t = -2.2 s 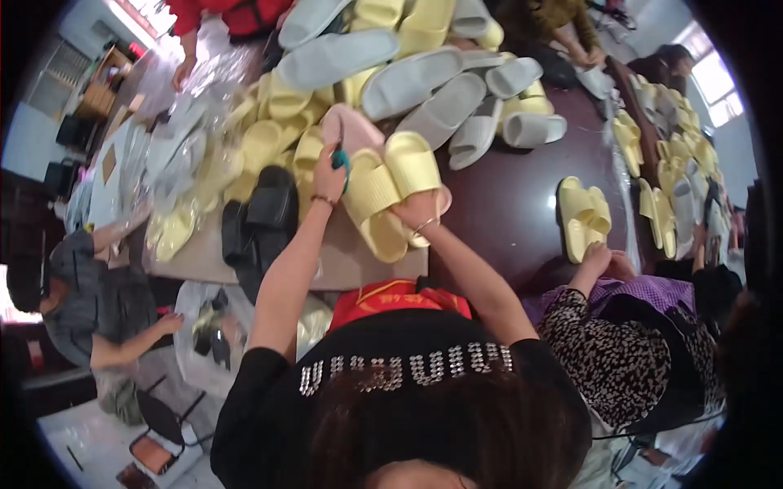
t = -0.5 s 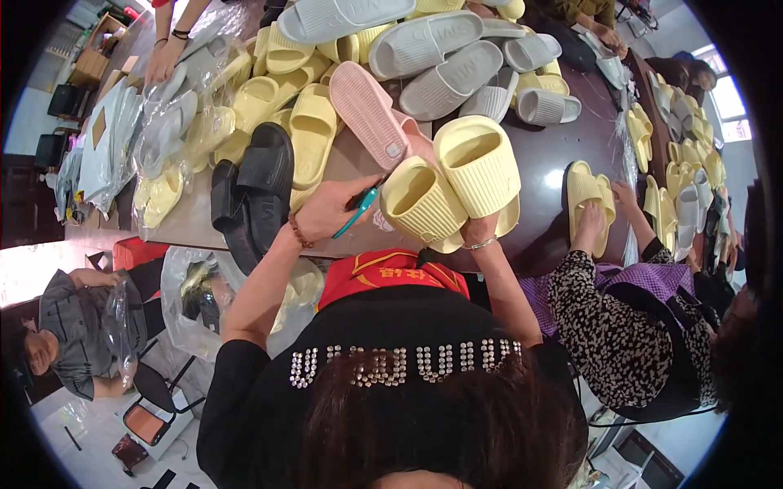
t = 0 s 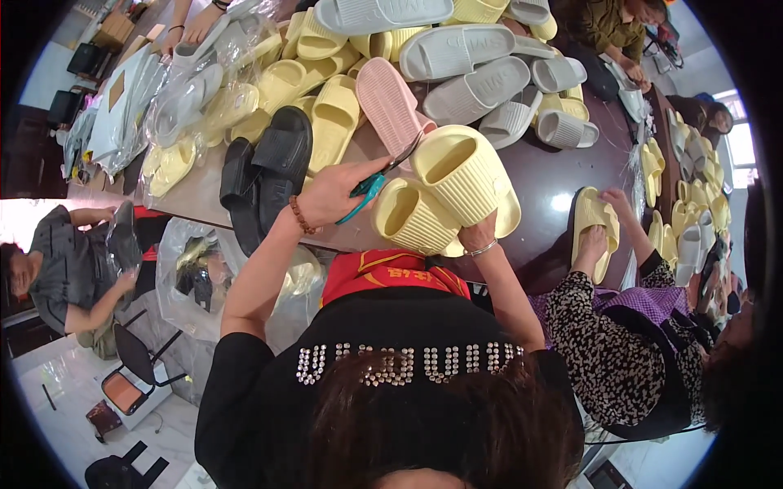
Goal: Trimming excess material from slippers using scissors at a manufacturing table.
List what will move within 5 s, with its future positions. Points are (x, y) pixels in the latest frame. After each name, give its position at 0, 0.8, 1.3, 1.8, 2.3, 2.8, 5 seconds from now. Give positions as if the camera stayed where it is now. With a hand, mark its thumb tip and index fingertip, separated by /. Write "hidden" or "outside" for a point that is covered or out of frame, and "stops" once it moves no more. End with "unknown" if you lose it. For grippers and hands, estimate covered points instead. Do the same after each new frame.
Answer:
teal-handled scissors: (377, 181) (365, 170) (374, 179) (370, 171) (372, 168) (399, 192) (343, 217)
pair of yellow slippers: (447, 192) (448, 170) (428, 159) (420, 160) (423, 157) (472, 169) (426, 185)
left hand: (372, 191)/(388, 158) (367, 180)/(370, 153) (376, 184)/(365, 163) (375, 180)/(363, 160) (376, 179)/(365, 158) (395, 202)/(389, 174) (351, 218)/(342, 202)
right hand: (452, 200)/(451, 181) (456, 176)/(460, 152) (426, 167)/(440, 162) (429, 174)/(432, 165) (414, 169)/(435, 156) (468, 179)/(468, 177) (418, 214)/(420, 198)

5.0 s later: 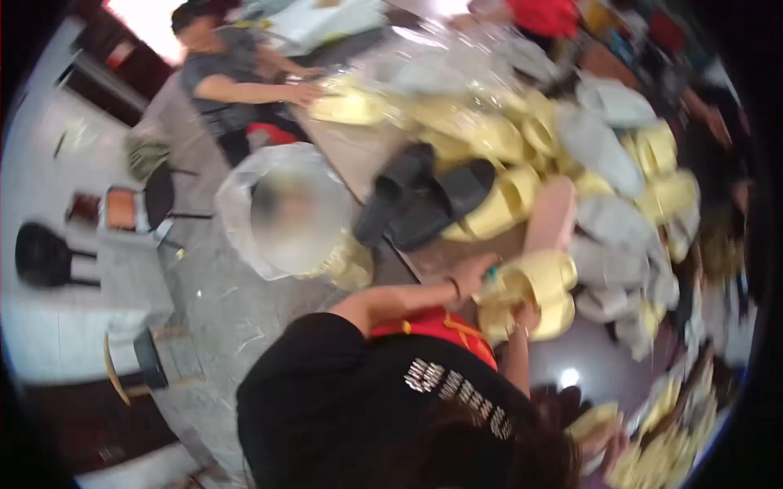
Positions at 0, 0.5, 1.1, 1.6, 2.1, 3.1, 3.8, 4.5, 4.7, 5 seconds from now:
teal-handled scissors: (492, 273) (493, 247) (498, 256) (506, 273) (512, 269) (504, 218) (495, 213) (494, 240) (497, 250) (496, 239)
pair of yellow slippers: (531, 293) (531, 272) (534, 275) (545, 285) (548, 282) (523, 265) (529, 252) (532, 249) (538, 256) (532, 269)
left hand: (498, 278)/(499, 263) (492, 256)/(497, 237) (496, 265)/(504, 244) (499, 279)/(516, 265) (507, 276)/(525, 261) (510, 228)/(508, 211) (500, 222)/(499, 203) (491, 249)/(495, 227) (491, 256)/(500, 234) (495, 248)/(499, 228)
right hand: (511, 307)/(519, 299) (522, 275)/(523, 278) (538, 284)/(534, 284) (544, 294)/(550, 291) (547, 290)/(550, 285) (519, 269)/(522, 275) (531, 253)/(526, 265) (531, 248)/(526, 265) (538, 257)/(536, 271) (532, 272)/(531, 284)

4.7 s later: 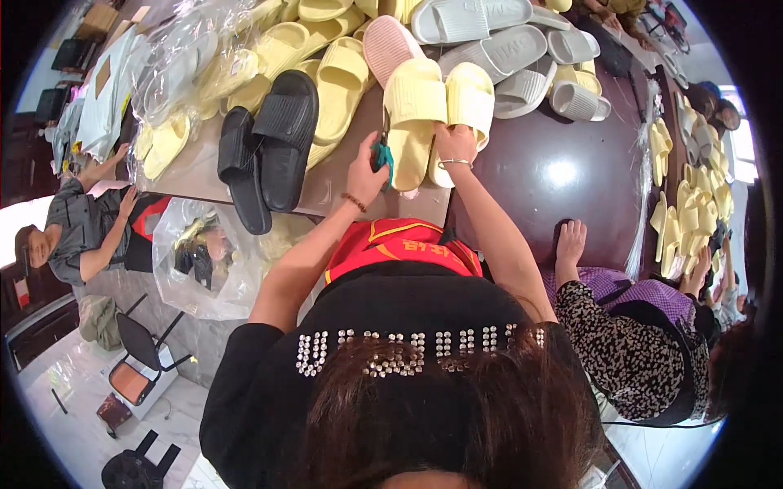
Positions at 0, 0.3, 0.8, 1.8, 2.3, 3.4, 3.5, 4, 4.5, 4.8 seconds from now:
teal-handled scissors: (384, 152) (369, 146) (386, 143) (403, 141) (424, 184) (410, 166) (411, 163) (422, 169) (412, 178) (401, 177)
pair of yellow slippers: (437, 119) (442, 137) (441, 138) (453, 133) (456, 138) (461, 144) (467, 146) (498, 161) (584, 172) (599, 173)
left hand: (383, 163)/(372, 134) (376, 156)/(363, 132) (414, 151)/(383, 122) (402, 155)/(404, 125) (430, 197)/(436, 174) (414, 179)/(418, 151) (416, 176)/(419, 148) (430, 180)/(433, 157) (422, 183)/(415, 159) (412, 183)/(399, 161)
right hand: (437, 121)/(449, 134) (444, 142)/(454, 153) (450, 144)/(458, 148) (448, 142)/(458, 147) (456, 148)/(463, 152) (460, 153)/(467, 145) (470, 156)/(473, 147) (490, 179)/(495, 166) (586, 171)/(586, 177) (607, 168)/(605, 179)

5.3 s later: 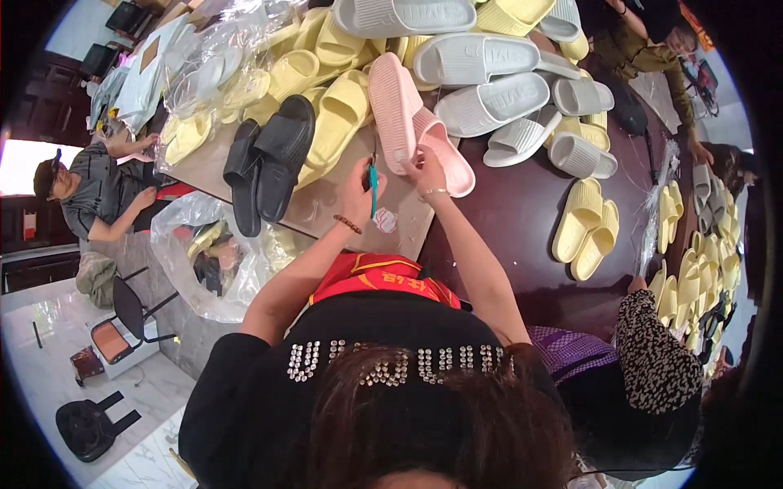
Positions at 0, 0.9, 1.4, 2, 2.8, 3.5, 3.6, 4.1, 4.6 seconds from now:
teal-handled scissors: (372, 174) (347, 188) (381, 163) (382, 153) (350, 143) (359, 158) (358, 159) (350, 171) (358, 152)
pink slipper: (394, 112) (359, 155) (424, 143) (443, 149) (446, 182) (423, 175) (422, 174) (431, 180) (465, 172)
pink slipper: (443, 154) (443, 154) (397, 130) (404, 179) (384, 169) (382, 176) (383, 178) (391, 185) (413, 172)
left hand: (381, 180)/(372, 158) (357, 173)/(346, 159) (401, 167)/(384, 148) (385, 155)/(378, 138) (350, 148)/(342, 128) (357, 160)/(352, 144) (359, 162)/(353, 146) (358, 175)/(348, 155) (373, 157)/(364, 136)
right hand: (410, 162)/(417, 153) (391, 226)/(391, 200) (417, 209)/(422, 170) (442, 208)/(450, 170) (448, 218)/(432, 204) (419, 205)/(433, 194) (400, 190)/(414, 182) (403, 188)/(415, 189) (429, 188)/(439, 176)

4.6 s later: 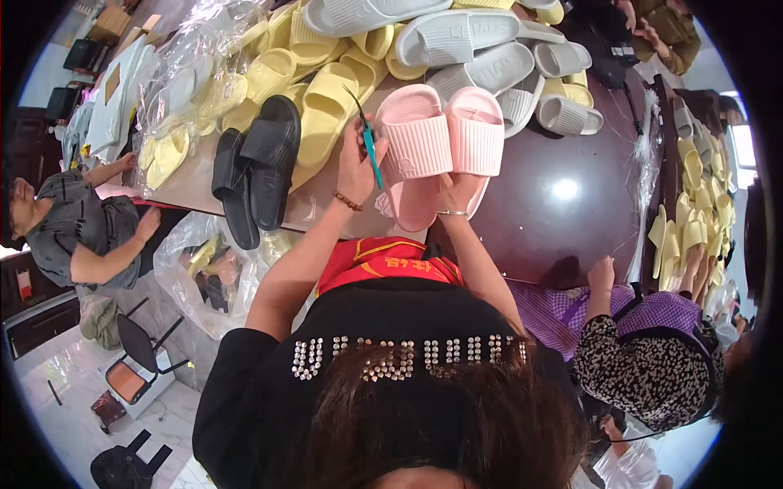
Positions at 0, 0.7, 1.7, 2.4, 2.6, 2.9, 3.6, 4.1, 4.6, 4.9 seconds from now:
teal-handled scissors: (368, 138) (376, 136) (417, 176) (379, 179) (381, 180) (378, 164) (371, 159) (365, 164) (372, 169) (409, 175)
pink slipper: (473, 147) (482, 140) (473, 157) (445, 166) (449, 171) (458, 167) (442, 163) (459, 155) stops
pink slipper: (414, 154) (420, 148) (402, 150) (405, 184) (409, 192) (414, 175) (398, 168) (406, 158) (411, 160) (401, 153)
left hand: (386, 142)/(372, 121) (393, 139)/(381, 116) (424, 171)/(441, 166) (389, 176)/(393, 164) (393, 187)/(382, 164) (388, 168)/(369, 145) (376, 162)/(364, 144) (376, 168)/(365, 148) (385, 177)/(379, 154) (409, 171)/(427, 166)
right hand: (441, 167)/(448, 154) (449, 157)/(466, 141) (445, 171)/(460, 151) (425, 179)/(436, 179) (427, 179)/(443, 180) (429, 173)/(438, 177) (411, 166)/(425, 170) (427, 162)/(438, 159) (435, 165)/(448, 155) (424, 175)/(445, 151)

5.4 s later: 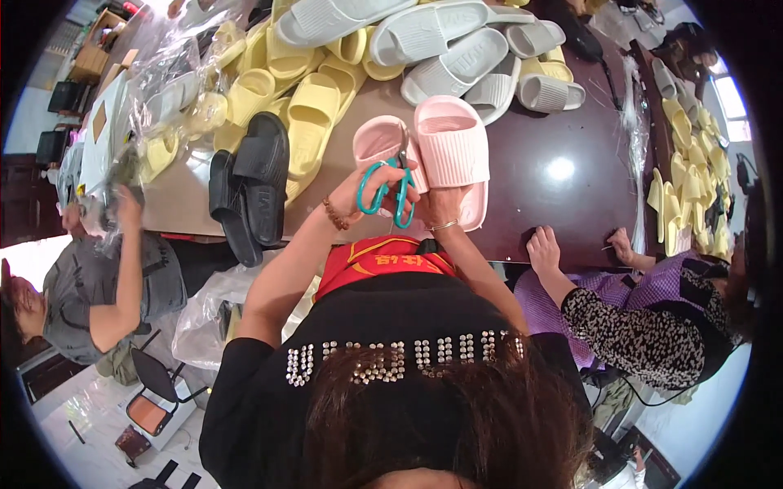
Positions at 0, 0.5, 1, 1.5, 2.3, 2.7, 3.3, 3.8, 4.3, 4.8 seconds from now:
teal-handled scissors: (394, 177) (389, 171) (361, 164) (332, 149) (376, 194) (380, 201) (390, 192) (397, 167) (365, 187) (391, 186)
pink slipper: (453, 156) (451, 158) (444, 165) (440, 168) (443, 159) (466, 153) (485, 139) (499, 147) (593, 167) (606, 193)
pink slipper: (385, 155) (382, 157) (403, 181) (398, 175) (402, 173) (427, 145) (443, 157) (443, 150) (561, 170) (578, 185)
left hand: (401, 170)/(415, 170) (397, 165)/(405, 155) (370, 165)/(360, 147) (346, 155)/(335, 135) (377, 203)/(370, 182) (376, 207)/(374, 177) (383, 195)/(392, 169) (401, 172)/(402, 147) (372, 192)/(372, 169) (396, 193)/(395, 170)
right hand: (412, 183)/(427, 151) (416, 185)/(423, 159) (422, 175)/(429, 174) (351, 235)/(340, 220) (424, 162)/(434, 171) (457, 148)/(446, 161) (474, 159)/(460, 166) (470, 164)/(471, 160) (577, 171)/(576, 172) (580, 190)/(594, 194)

